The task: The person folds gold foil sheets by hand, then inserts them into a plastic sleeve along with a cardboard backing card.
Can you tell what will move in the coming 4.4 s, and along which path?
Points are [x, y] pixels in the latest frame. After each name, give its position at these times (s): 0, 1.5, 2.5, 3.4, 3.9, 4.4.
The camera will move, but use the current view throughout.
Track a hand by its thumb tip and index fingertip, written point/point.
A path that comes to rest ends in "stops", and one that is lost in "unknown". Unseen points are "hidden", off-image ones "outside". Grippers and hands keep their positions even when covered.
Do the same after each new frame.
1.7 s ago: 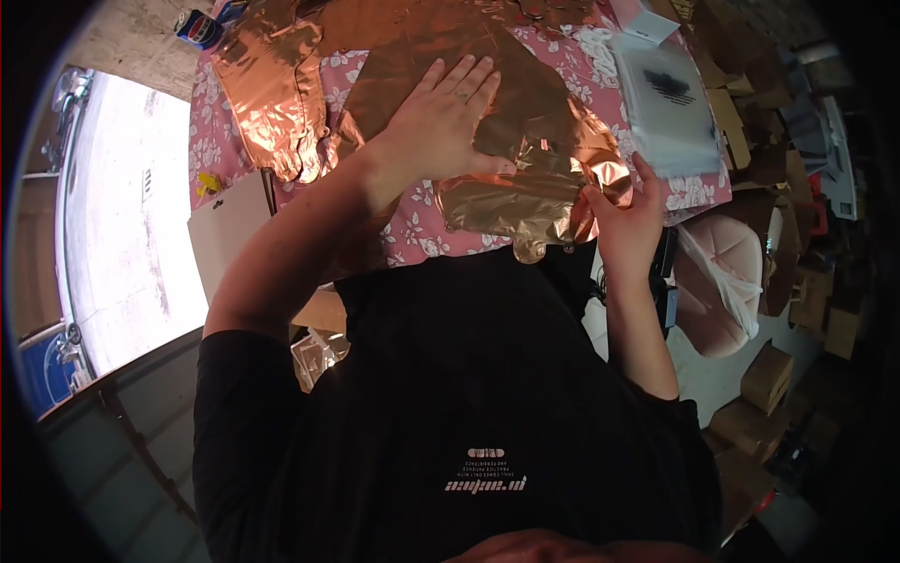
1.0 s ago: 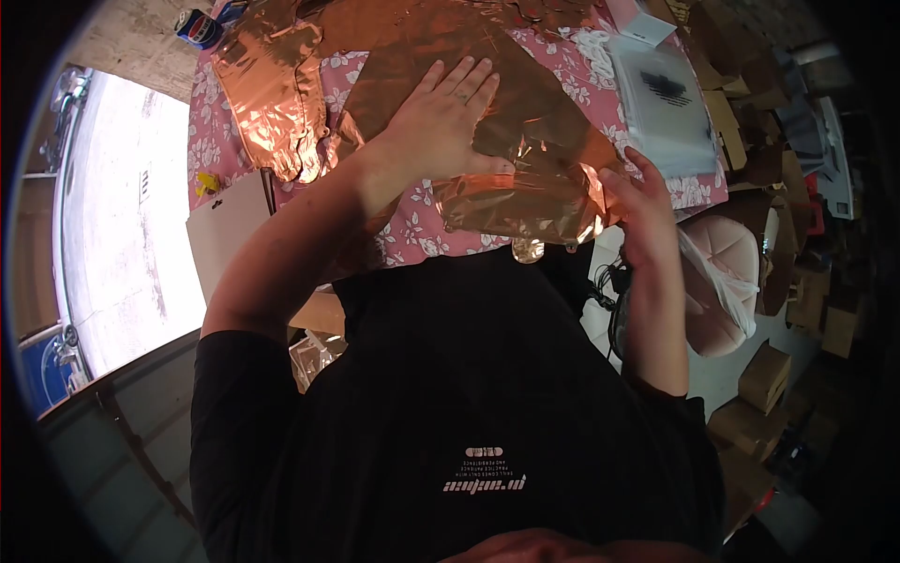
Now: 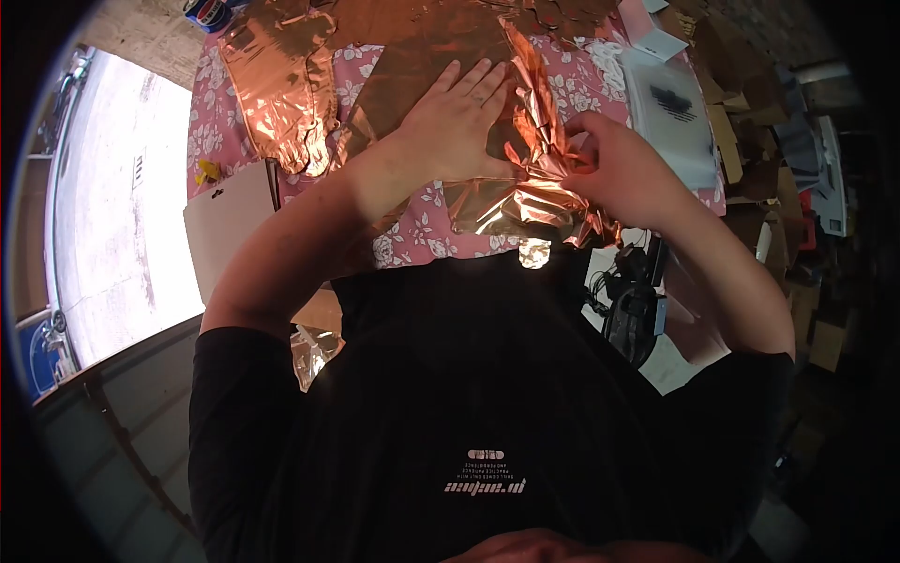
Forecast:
right hand: [566, 180]/[567, 130] [583, 227]/[655, 192] [571, 224]/[623, 194] [567, 228]/[582, 205] [539, 224]/[580, 178] [509, 257]/[531, 201]

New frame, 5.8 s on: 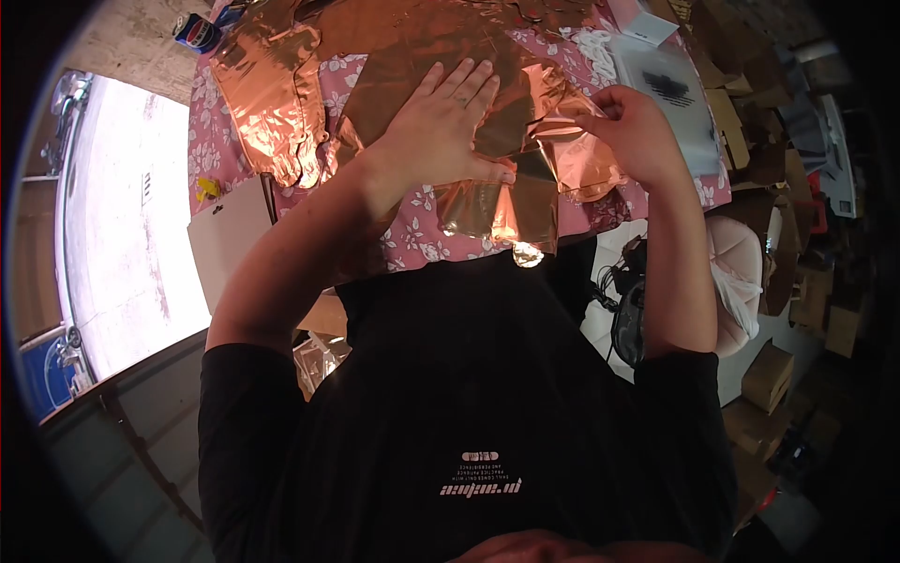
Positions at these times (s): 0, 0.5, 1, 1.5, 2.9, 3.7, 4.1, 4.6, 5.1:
gold foil sheet: [503, 124] [496, 127] [496, 121] [496, 109] [451, 119] [448, 129] [488, 138] [496, 126] [506, 124]
right hand: [580, 123]/[586, 109] [546, 120]/[537, 113] [518, 189]/[518, 128] [506, 194]/[511, 133] [506, 195]/[509, 133] unknown

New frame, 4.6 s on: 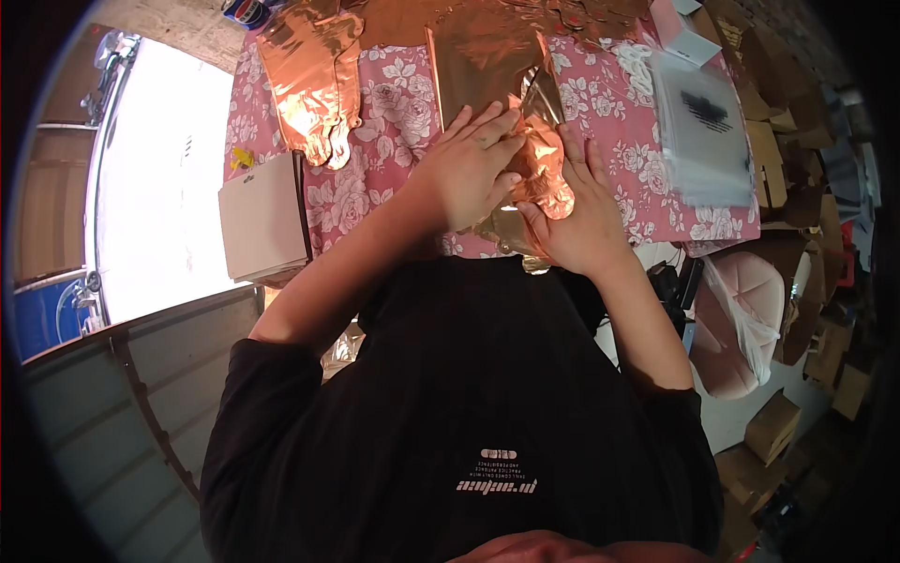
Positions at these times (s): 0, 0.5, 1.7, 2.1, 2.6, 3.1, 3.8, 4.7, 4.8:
gold foil sheet: [523, 129] [533, 129] [485, 101] [464, 83] [458, 90] [460, 40] [528, 187] [512, 195] [512, 195]
cardboard backing card with yellow FALL print: [262, 217] [262, 217] [262, 217] [262, 217] [256, 217] [264, 212] [505, 94] [499, 94] [505, 101]
left hand: [510, 175]/[517, 134] [511, 182]/[529, 141] [511, 182]/[527, 141] [518, 188]/[530, 143] [516, 190]/[526, 138] [517, 192]/[527, 146] [512, 189]/[520, 145] [498, 183]/[508, 148] [486, 125]/[502, 81]
right hand: [522, 206]/[546, 145] [566, 193]/[587, 120] [508, 64]/[512, 57] [277, 262]/[265, 236] [286, 273]/[291, 270] [335, 193]/[319, 185] [562, 140]/[539, 119] [557, 144]/[535, 129] [554, 147]/[534, 132]

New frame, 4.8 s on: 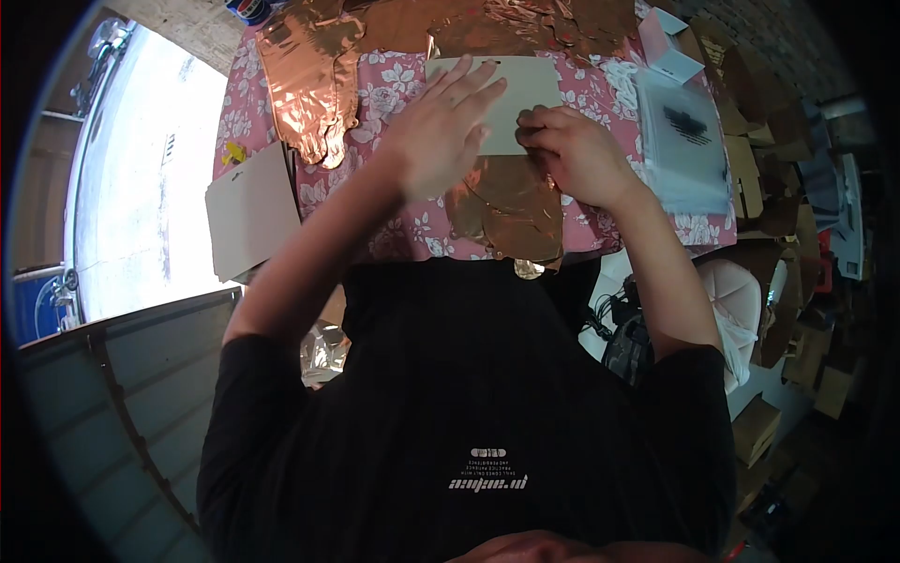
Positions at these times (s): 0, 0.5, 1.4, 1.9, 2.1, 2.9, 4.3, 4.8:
gold foil sheet: [506, 190] [490, 181] [493, 178] [496, 100] [491, 101] [494, 91] [480, 98] [468, 101]
cardboard backing card with yellow FALL print: [501, 110] [504, 111] [503, 106] [441, 71] [456, 66] [464, 63] [449, 65] [437, 81]
left hand: [484, 131]/[501, 90] [475, 128]/[500, 99] [474, 126]/[497, 96] [476, 112]/[489, 84] [469, 112]/[482, 90] [513, 207]/[511, 142] [441, 183]/[438, 152] [451, 204]/[452, 157]
right hand: [544, 155]/[526, 140] [532, 278]/[519, 185] [546, 200]/[529, 176] [549, 111]/[545, 114] [550, 110]/[554, 113] [546, 109]/[556, 106] [536, 68]/[516, 50] [528, 94]/[514, 78]

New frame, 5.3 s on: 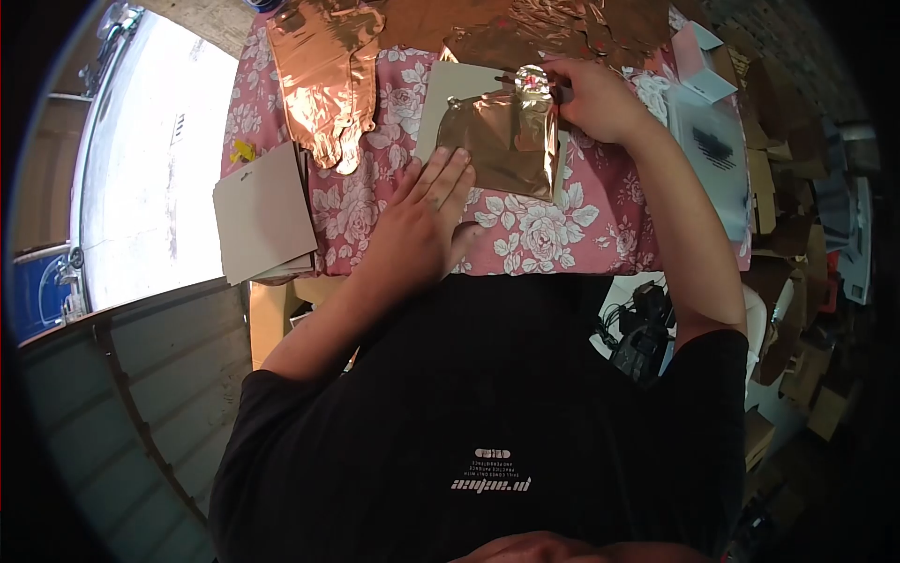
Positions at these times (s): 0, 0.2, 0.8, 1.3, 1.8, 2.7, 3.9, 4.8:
gold foil sheet: [499, 129] [500, 131] [495, 108] [497, 80] [494, 113] [485, 113] [481, 118] [478, 111]
cardboard backing card with yellow FALL print: [461, 84] [492, 72] [487, 214] [490, 148] [638, 99] [619, 138] [619, 138] [627, 129]
left hand: [475, 229]/[467, 172] [475, 229]/[466, 173] [476, 244]/[477, 195] [471, 232]/[461, 184] [454, 200]/[451, 152] [433, 167]/[421, 163] [419, 172]/[407, 139] [484, 233]/[464, 166]
right hand: [550, 101]/[542, 79] [571, 83]/[564, 68] [569, 259]/[553, 251] [575, 202]/[548, 185] [687, 170]/[687, 154] [531, 191]/[540, 152] [525, 171]/[551, 142] [630, 173]/[625, 138]

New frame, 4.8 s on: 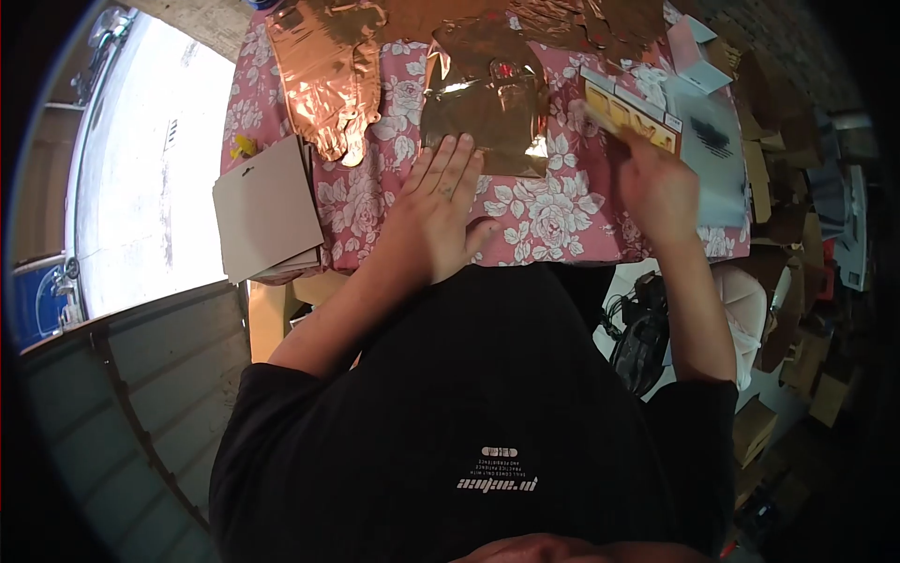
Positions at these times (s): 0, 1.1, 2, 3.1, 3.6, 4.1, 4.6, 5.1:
gold foil sheet: [485, 101] [485, 81] [485, 58] [477, 52] [479, 47] [466, 114] [485, 124] [496, 126]
cardboard backing card with yellow FALL print: [630, 118] [483, 156] [480, 135] [497, 140] [494, 139] [507, 179] [491, 184] [459, 180]
left hand: [494, 221]/[473, 155] [493, 217]/[504, 173] [466, 206]/[464, 176] [484, 166]/[476, 110] [482, 166]/[476, 111] [473, 186]/[456, 165] [460, 117]/[462, 80] [462, 142]/[485, 98]
right hand: [634, 161]/[629, 127] [498, 221]/[475, 174] [493, 139]/[480, 110] [498, 76]/[526, 58] [496, 57]/[494, 31] [531, 139]/[498, 114] [520, 149]/[499, 130] [507, 192]/[509, 150]

